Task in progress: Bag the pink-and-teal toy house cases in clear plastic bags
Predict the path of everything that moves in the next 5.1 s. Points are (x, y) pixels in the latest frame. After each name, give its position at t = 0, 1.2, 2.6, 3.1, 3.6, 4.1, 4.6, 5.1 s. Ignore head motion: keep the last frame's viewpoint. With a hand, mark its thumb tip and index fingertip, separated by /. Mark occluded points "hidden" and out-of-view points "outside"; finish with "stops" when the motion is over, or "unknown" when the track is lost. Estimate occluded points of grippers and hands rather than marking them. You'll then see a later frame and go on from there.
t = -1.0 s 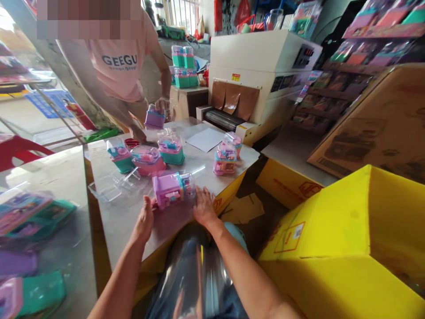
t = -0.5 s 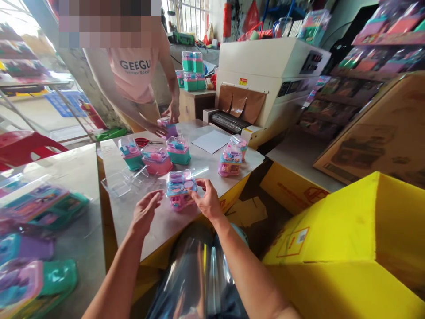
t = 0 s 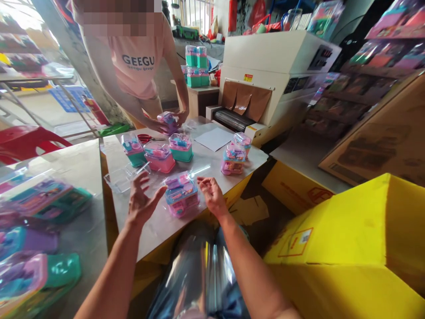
purple toy house case in clear bag: (181, 195) (143, 190) (38, 236) stops
coral-pink toy house case: (159, 157) (159, 157) (179, 185) (173, 196) stops
clear plastic bag: hidden hidden hidden hidden (201, 292) (188, 269) (184, 301) (187, 305)
left hand: (169, 188)/(154, 171) (139, 198)/(146, 168) (172, 181)/(176, 163) (201, 278)/(208, 256) (200, 274)/(194, 284) (180, 250)/(187, 238) (190, 251)/(194, 241) (187, 264)/(188, 261)
right hand: (202, 183)/(201, 182) (165, 184)/(170, 183) (217, 265)/(216, 248) (222, 246)/(225, 250) (199, 291)/(200, 262) (208, 244)/(208, 244) (191, 264)/(184, 253) (214, 263)/(200, 252)

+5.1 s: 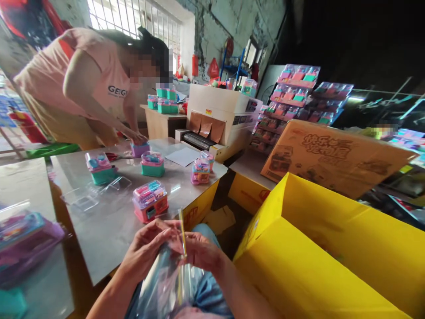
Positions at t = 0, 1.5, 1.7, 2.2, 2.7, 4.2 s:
coral-pink toy house case: (151, 202) (151, 202) (151, 202) (151, 202) (151, 202) (161, 188)
clear plastic bag: (169, 266) (177, 258) (184, 239) (190, 221) (181, 222) hidden
left hand: (170, 231)/(169, 235) (172, 223)/(170, 217) (174, 228)/(171, 225) (169, 219)/(170, 218) (151, 224)/(158, 227) unknown
right hand: (188, 235)/(176, 238) (187, 230)/(187, 235) (193, 224)/(202, 228) (208, 209)/(214, 217) (205, 214)/(214, 220) (164, 196)/(169, 181)

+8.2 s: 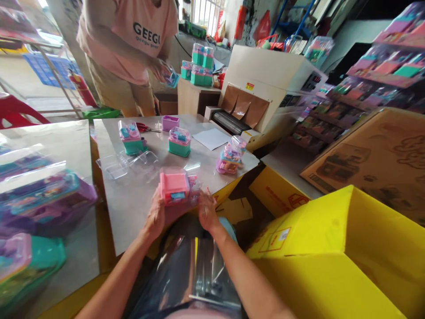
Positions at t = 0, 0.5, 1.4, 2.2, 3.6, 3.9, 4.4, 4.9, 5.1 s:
coral-pink toy house case: (179, 188) (177, 188) (180, 191) (181, 187) (120, 184) (114, 181) stops
light pink toy house case: (228, 160) (228, 160) (228, 160) (228, 160) (228, 161) (202, 165) (186, 177) (187, 179) (190, 181)
clear plastic bag: (181, 186) (178, 186) (180, 188) (181, 186) (115, 178) stops
left hand: (160, 200)/(167, 188) (154, 195)/(165, 197) (182, 195)/(183, 166) (183, 189)/(187, 158) (149, 173)/(154, 153) (187, 171)/(182, 155) (181, 176)/(175, 165) (179, 182)/(176, 178) (184, 189)/(177, 176)
right hand: (201, 200)/(198, 189) (198, 199)/(195, 189) (203, 183)/(197, 180) (198, 183)/(191, 189) (241, 153)/(244, 153) (215, 159)/(214, 158) (192, 175)/(196, 162) (191, 182)/(198, 166) (195, 179)/(199, 164)

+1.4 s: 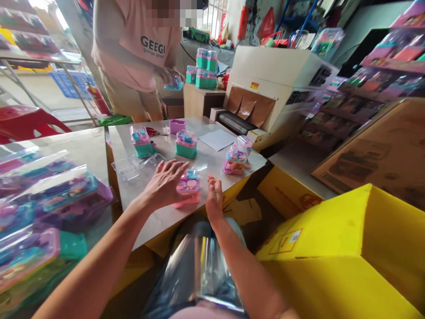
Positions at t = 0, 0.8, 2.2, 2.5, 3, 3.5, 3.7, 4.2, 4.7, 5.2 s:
coral-pink toy house case: (187, 189) (188, 186) (132, 183) (127, 180) stops
teal toy house case with pink lid: (186, 144) (186, 144) (186, 144) (186, 144) (186, 144) (186, 144) (186, 144) (186, 144) (186, 143) (196, 153)
light pink toy house case: (235, 160) (235, 160) (234, 160) (207, 164) (192, 175) (193, 177) (196, 179) (213, 164) (216, 146) (213, 144)
clear plastic bag: (187, 186) (188, 184) (127, 177) stops
left hand: (189, 192)/(189, 164) (190, 187)/(192, 157) (157, 172)/(161, 153) (193, 169)/(188, 154) (187, 174)/(182, 165) (186, 180)/(183, 177) (190, 187)/(184, 174) (191, 168)/(189, 160) (190, 138)/(177, 129) (192, 138)/(192, 144)
right hand: (209, 181)/(203, 178) (203, 181)/(197, 187) (246, 151)/(249, 151) (220, 157)/(219, 157) (198, 173)/(202, 160) (197, 180)/(204, 165) (201, 177)/(204, 163) (208, 165)/(208, 153) (214, 153)/(223, 147) unknown

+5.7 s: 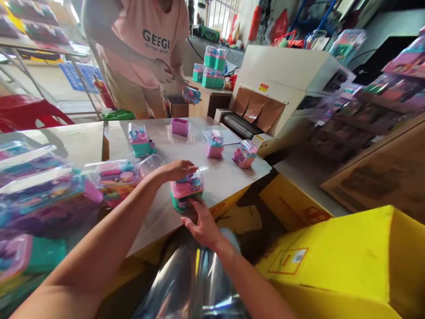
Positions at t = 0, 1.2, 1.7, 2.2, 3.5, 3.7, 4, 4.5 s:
teal toy house case with pink lid: (187, 191) (180, 202) (180, 202) (180, 202) (186, 195) (187, 197) (186, 196) (186, 194)
clear plastic bag: hidden (206, 297) (216, 297) (211, 291) hidden hidden hidden (215, 273)
left hand: (199, 168)/(195, 170) (194, 311)/(201, 287) (208, 293)/(209, 287) (191, 282)/(191, 285) (199, 183)/(192, 179) (199, 183)/(193, 179) (199, 181)/(192, 173) (212, 280)/(223, 256)
right hand: (186, 216)/(188, 199) (219, 297)/(222, 299) (241, 279)/(242, 262) (234, 269)/(234, 244) (195, 200)/(197, 190) (195, 201)/(199, 190) (197, 207)/(203, 193) (228, 223)/(228, 222)

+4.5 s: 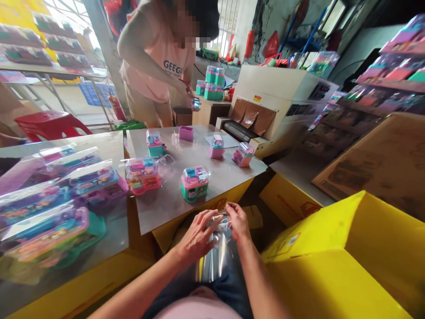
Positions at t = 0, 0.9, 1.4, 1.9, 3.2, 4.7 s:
clear plastic bag: (219, 237) (206, 220) (208, 215) (186, 196) (194, 205) (193, 202)
left hand: (217, 242)/(224, 223) (195, 214)/(196, 212) (195, 211)/(189, 221) (185, 186)/(184, 192) (189, 194)/(190, 198) (161, 194)/(172, 198)
right hand: (229, 202)/(228, 204) (224, 210)/(225, 214) (221, 198)/(222, 196) (197, 185)/(203, 166) (209, 188)/(207, 190) (198, 187)/(202, 192)

